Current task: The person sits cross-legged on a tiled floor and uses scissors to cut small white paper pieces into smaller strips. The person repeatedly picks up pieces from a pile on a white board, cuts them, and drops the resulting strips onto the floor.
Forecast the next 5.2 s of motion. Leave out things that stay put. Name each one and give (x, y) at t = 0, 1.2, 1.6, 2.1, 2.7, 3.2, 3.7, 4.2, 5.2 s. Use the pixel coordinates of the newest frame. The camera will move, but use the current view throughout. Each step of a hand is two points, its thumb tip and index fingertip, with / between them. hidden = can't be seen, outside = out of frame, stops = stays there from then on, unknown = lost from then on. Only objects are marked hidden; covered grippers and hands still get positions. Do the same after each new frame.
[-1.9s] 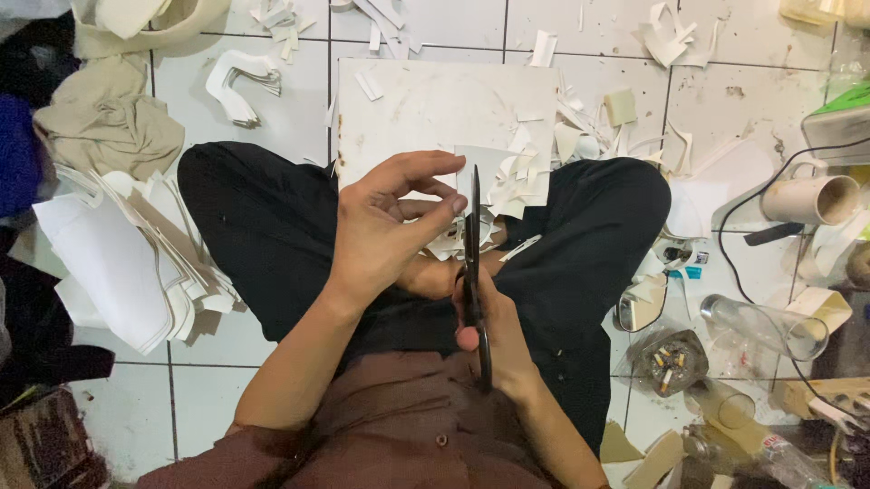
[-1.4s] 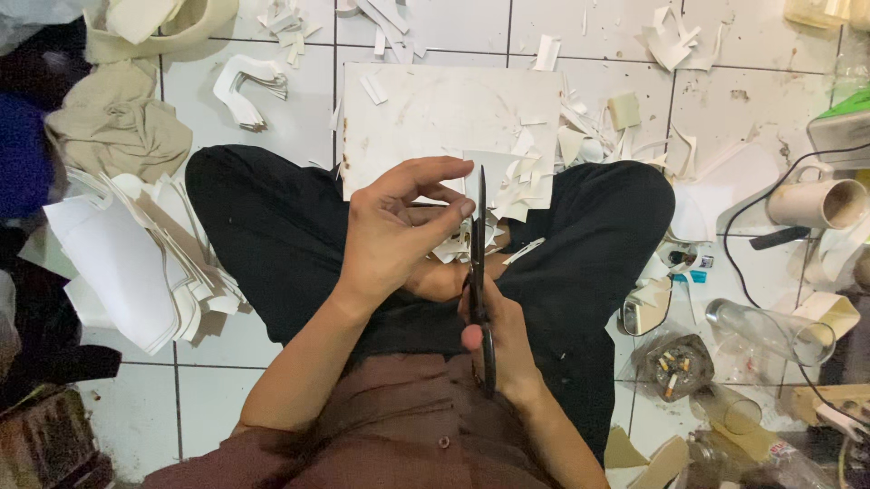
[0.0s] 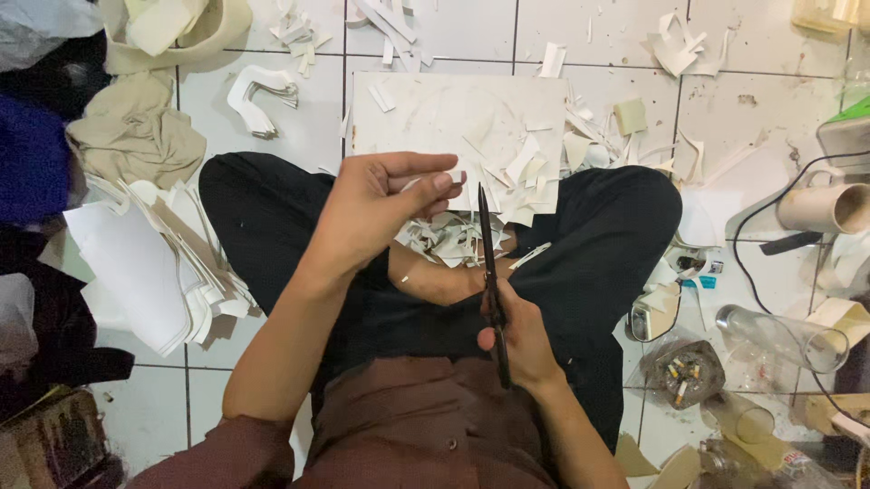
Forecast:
large black scissors: (491, 272) (484, 270) (546, 224) (522, 242) (486, 278) (508, 272) (516, 278) (548, 273) (577, 190)
white rectangular paper piece: (455, 178) (467, 192) (460, 262) (464, 194) (460, 201) (435, 190) hidden hidden hidden
left hand: (449, 181)/(455, 161) (462, 189)/(459, 176) (469, 292)/(474, 239) (454, 198)/(464, 194) (452, 208)/(458, 217) (424, 182)/(442, 181) (382, 142)/(383, 134) (480, 165)/(488, 141) (491, 189)/(491, 183)
right hand: (481, 345)/(484, 313) (463, 328)/(477, 307) (474, 290)/(491, 268) (505, 299)/(478, 275) (479, 331)/(482, 314) (495, 307)/(496, 322) (506, 294)/(509, 317) (548, 293)/(516, 311) (497, 221)/(541, 211)

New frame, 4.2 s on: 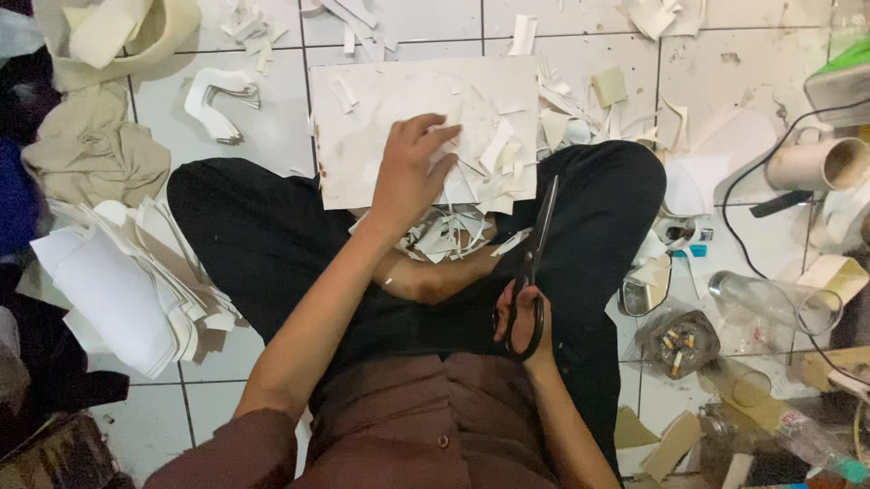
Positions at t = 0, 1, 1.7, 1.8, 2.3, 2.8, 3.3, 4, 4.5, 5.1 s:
large black scissors: (533, 261) (551, 177) (534, 224) (490, 283) (488, 255) (490, 253) (486, 259) (492, 255) (491, 272) (491, 254)
long curved white paper piece: (458, 182) (470, 182) (449, 138) (448, 127) (476, 147) (485, 160) (481, 168) (477, 185) (468, 184) (479, 187)
left hand: (452, 157)/(457, 131) (463, 183)/(464, 176) (455, 176)/(441, 131) (447, 161)/(438, 116) (474, 181)/(468, 139) (478, 198)/(478, 155) (475, 187)/(471, 136) (473, 195)/(462, 134) (458, 191)/(464, 175) (473, 193)/(475, 181)
right hand: (534, 282)/(504, 302) (472, 217)/(517, 202) (485, 263)/(501, 245) (470, 329)/(470, 298) (473, 318)/(463, 286) (476, 318)/(470, 295) (464, 318)/(465, 306) (471, 314)/(474, 312) (482, 328)/(475, 295) (472, 309)/(479, 313)

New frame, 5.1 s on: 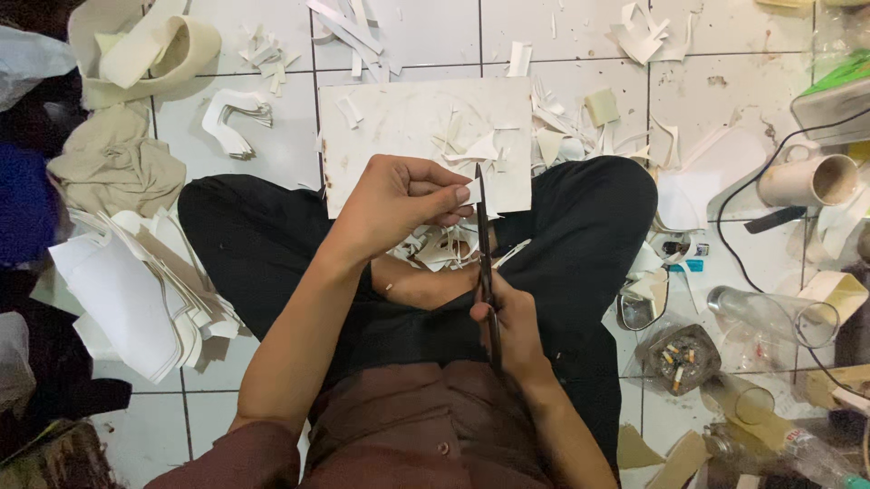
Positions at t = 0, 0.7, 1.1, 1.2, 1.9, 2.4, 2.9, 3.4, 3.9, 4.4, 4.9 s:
large black scissors: (487, 258) (578, 184) (477, 254) (460, 265) (470, 252) (473, 251) (484, 255) (477, 271) (482, 269) (496, 260) (571, 154)
long curved white paper piece: (473, 192) (483, 213) (435, 147) (439, 142) (459, 161) (466, 176) (464, 190) (450, 191) (458, 188) (456, 196) (426, 207)
left hand: (467, 196)/(470, 186) (464, 227)/(456, 210) (435, 181)/(426, 146) (437, 173)/(428, 138) (454, 193)/(449, 159) (465, 201)/(459, 161) (466, 200)/(459, 152) (441, 194)/(447, 190) (446, 192)/(453, 190) (449, 192)/(459, 186) (417, 199)/(428, 198)
right hand: (468, 309)/(476, 316) (484, 237)/(504, 226) (456, 299)/(450, 276) (445, 307)/(443, 294) (457, 313)/(458, 308) (451, 316)/(450, 301) (461, 290)/(472, 308) (464, 324)/(475, 303) (462, 313)/(475, 314) (481, 293)/(487, 304) (483, 201)/(510, 200)

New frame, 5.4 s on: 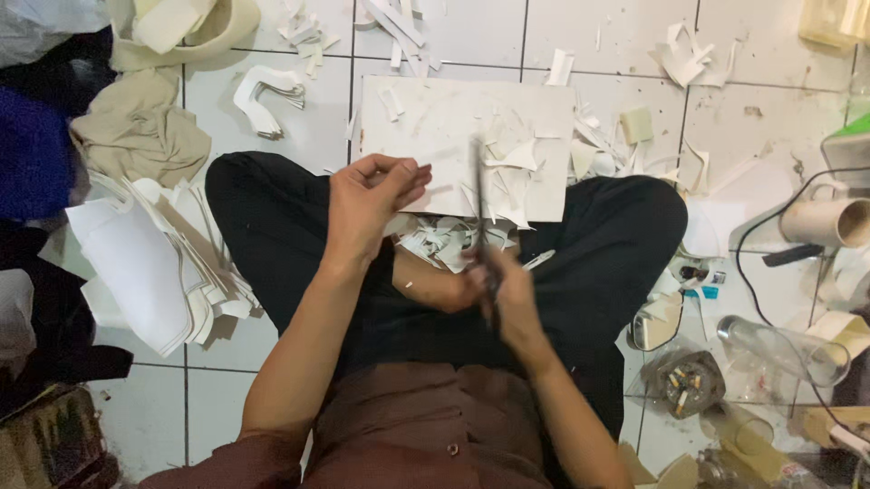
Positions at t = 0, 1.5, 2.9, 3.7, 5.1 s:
large black scissors: (483, 238) (497, 249) (614, 132) (692, 265) (691, 250)
pointed white paper offcut: (519, 156) (519, 156) (561, 154) (632, 257) (615, 252)
left hand: (416, 164)/(417, 166) (421, 215)/(421, 217) (520, 186)/(529, 182) (579, 106)/(586, 64) (561, 185)/(559, 162)
right hand: (478, 256)/(470, 258) (500, 267)/(487, 288) (566, 158)/(590, 159) (631, 266)/(651, 272) (622, 255)/(641, 266)

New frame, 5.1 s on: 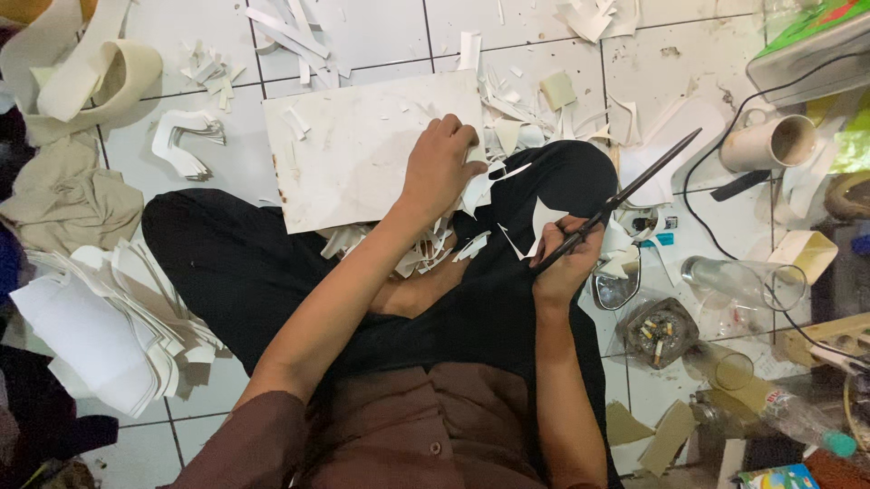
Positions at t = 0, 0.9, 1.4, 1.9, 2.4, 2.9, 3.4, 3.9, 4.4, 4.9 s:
large black scissors: (612, 205) (629, 180) (694, 118) (578, 154) (566, 158) (456, 246) (462, 234) (474, 233) (477, 247) (474, 238)
pointed white paper offcut: (545, 221) (526, 210) (601, 97) (518, 45) stops
tapered white paper piece: (476, 193) (476, 193) (476, 193) (474, 180) (467, 198) (439, 147) (459, 168) (469, 173) (453, 168) (455, 161)
left hand: (481, 167)/(472, 145) (517, 206)/(515, 204) (484, 158)/(458, 142) (478, 160)/(476, 160) (443, 227)/(442, 199) (429, 170)/(414, 137) (456, 185)/(446, 151) (467, 184)/(462, 148) (444, 164)/(446, 158) (448, 165)/(452, 162)
right hand: (550, 224)/(570, 230) (538, 212)/(568, 218) (614, 101)/(637, 123) (542, 171)/(539, 190) (468, 208)/(505, 209) (430, 291)/(431, 267) (446, 308)/(449, 283) (452, 291)/(461, 295) (463, 307)/(475, 288) (460, 301)/(473, 289)

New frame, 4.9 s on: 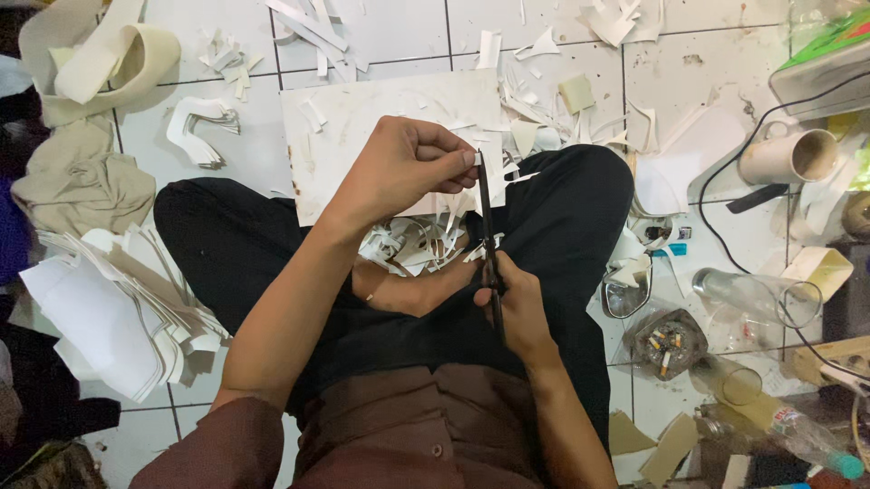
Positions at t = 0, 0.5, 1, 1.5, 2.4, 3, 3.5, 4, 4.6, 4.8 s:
large black scissors: (489, 238) (529, 212) (523, 203) (458, 259) (504, 241) (556, 216) (553, 219) (556, 216) (493, 127) (490, 117)
tapered white paper piece: (476, 159) (478, 208) (450, 221) (416, 174) (493, 161) hidden hidden hidden hidden hidden
thin jagged white paper scrap: hidden hidden hidden hidden hidden hidden (484, 194) (469, 154) (438, 148) (434, 131)
left hand: (471, 162)/(474, 159) (479, 211)/(487, 208) (470, 216)/(481, 211) (397, 175)/(411, 163) (489, 164)/(491, 165) (331, 150)/(332, 146) (419, 186)/(401, 172) (464, 164)/(460, 158) (434, 154)/(434, 150) (431, 142)/(435, 143)
right hand: (473, 301)/(485, 289) (492, 260)/(485, 260) (458, 232)/(472, 226) (448, 307)/(446, 298) (488, 295)/(500, 291) (553, 238)/(517, 260) (554, 239)/(516, 262) (557, 234)/(517, 257) (437, 155)/(467, 156) (437, 140)/(469, 139)

